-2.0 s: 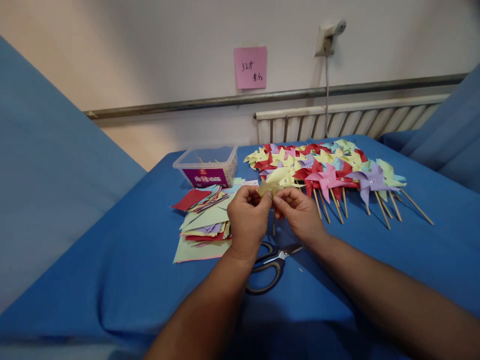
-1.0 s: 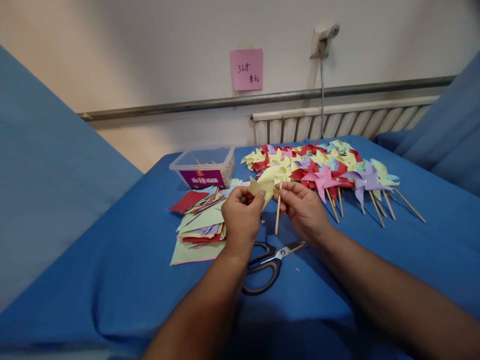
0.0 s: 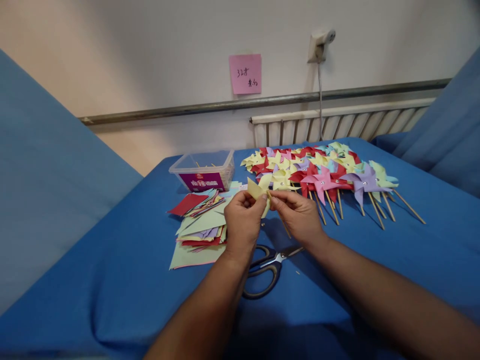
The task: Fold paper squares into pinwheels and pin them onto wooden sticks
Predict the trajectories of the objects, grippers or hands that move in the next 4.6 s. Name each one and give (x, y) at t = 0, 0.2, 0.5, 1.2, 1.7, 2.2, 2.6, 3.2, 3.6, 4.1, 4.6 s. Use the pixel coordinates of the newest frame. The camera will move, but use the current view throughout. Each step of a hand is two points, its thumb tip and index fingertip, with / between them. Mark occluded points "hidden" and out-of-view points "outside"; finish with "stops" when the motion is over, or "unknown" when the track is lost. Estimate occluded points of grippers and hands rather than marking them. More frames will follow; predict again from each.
right hand: (270, 200)/(268, 193) (270, 200)/(268, 193) (269, 199)/(268, 193) (268, 202)/(271, 194) (268, 202)/(274, 202) stops

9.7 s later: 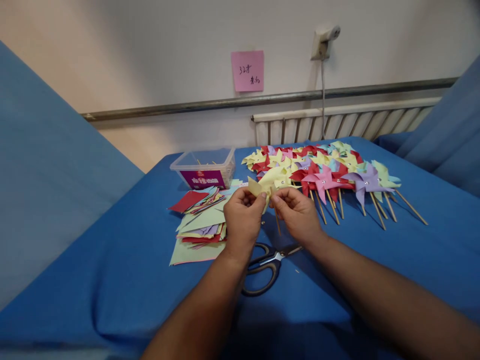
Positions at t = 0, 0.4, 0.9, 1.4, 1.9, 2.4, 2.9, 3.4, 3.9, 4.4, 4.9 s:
left hand: (267, 194)/(262, 193) (270, 193)/(263, 192) (269, 194)/(262, 197) (269, 194)/(263, 194) (268, 195)/(263, 194) (269, 194)/(263, 194) (269, 195)/(264, 194) (270, 195)/(264, 192) (271, 195)/(262, 190) (270, 194)/(261, 190) (279, 198)/(270, 192)
right hand: (271, 196)/(273, 202) (271, 195)/(274, 203) (270, 197)/(274, 204) (269, 198)/(274, 203) (268, 198)/(274, 204) (269, 198)/(275, 204) (269, 198)/(276, 204) (268, 197)/(275, 204) (267, 200)/(271, 203) (270, 199)/(271, 203) (276, 190)/(282, 197)

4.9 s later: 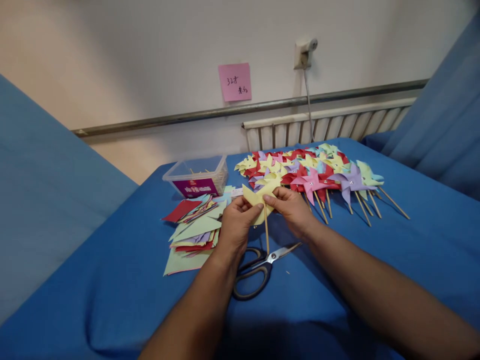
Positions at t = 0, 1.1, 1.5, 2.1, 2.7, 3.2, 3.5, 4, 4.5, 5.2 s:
yellow paper pinwheel on a wooden stick: (262, 199) (261, 198) (260, 199) (245, 192) (244, 193) (246, 192) (247, 189) (253, 187) (249, 197) (263, 205)
left hand: (266, 204)/(259, 198) (270, 206)/(259, 197) (270, 208)/(261, 198) (252, 197)/(243, 191) (247, 196)/(237, 190) (247, 194)/(241, 191) (248, 194)/(246, 191) (244, 192)/(239, 188) (251, 196)/(247, 196) (265, 206)/(263, 201)
right hand: (262, 196)/(270, 203) (261, 201)/(264, 198) (262, 199)/(265, 202) (256, 204)/(262, 207) (254, 208)/(263, 208) (254, 206)/(265, 208) (259, 200)/(265, 205) (259, 201)/(260, 206) (261, 199)/(261, 201) (268, 193)/(265, 195)

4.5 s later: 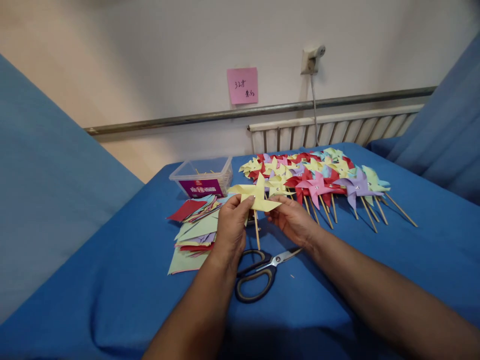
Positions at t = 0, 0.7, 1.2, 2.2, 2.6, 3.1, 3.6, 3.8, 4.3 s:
yellow paper pinwheel on a wooden stick: (256, 198) (269, 207) (267, 205) (263, 200) (261, 202) (261, 202) (257, 201) (259, 202) (268, 199)
left hand: (258, 197)/(254, 197) (272, 208)/(270, 202) (269, 207)/(267, 202) (265, 203)/(260, 203) (263, 202)/(258, 199) (263, 204)/(259, 198) (260, 202)/(257, 200) (264, 203)/(261, 198) (264, 198)/(267, 199)
right hand: (268, 201)/(267, 202) (275, 194)/(271, 197) (281, 188)/(275, 194) (263, 213)/(268, 184) (262, 214)/(264, 187) (264, 211)/(266, 189) (268, 201)/(270, 199) (277, 191)/(273, 197) (272, 199)/(270, 198)

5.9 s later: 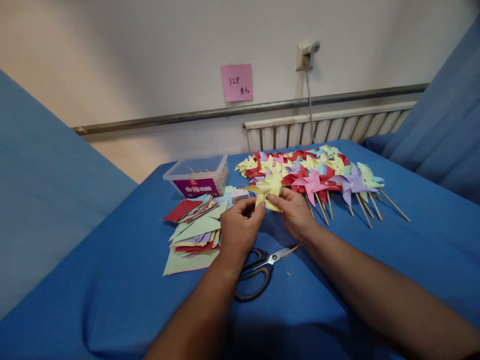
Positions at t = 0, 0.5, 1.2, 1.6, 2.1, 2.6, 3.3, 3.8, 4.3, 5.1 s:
yellow paper pinwheel on a wooden stick: (267, 194) (266, 194) (265, 195) (264, 200) (250, 200) (249, 200) (245, 195) (250, 194) (383, 172) (372, 177)
left hand: (265, 204)/(263, 202) (264, 206)/(263, 202) (256, 198)/(259, 217) (262, 199)/(261, 203) (252, 196)/(250, 195) (251, 196)/(246, 194) (249, 193)/(241, 188) (255, 194)/(246, 187) (267, 199)/(260, 193) (273, 204)/(267, 201)
right hand: (268, 196)/(269, 196) (267, 197)/(269, 196) (267, 195)/(267, 194) (263, 201)/(265, 200) (266, 198)/(262, 204) (254, 221)/(258, 220) (251, 219)/(258, 216) (255, 217)/(263, 217) (382, 194)/(380, 200) (390, 197)/(388, 197)

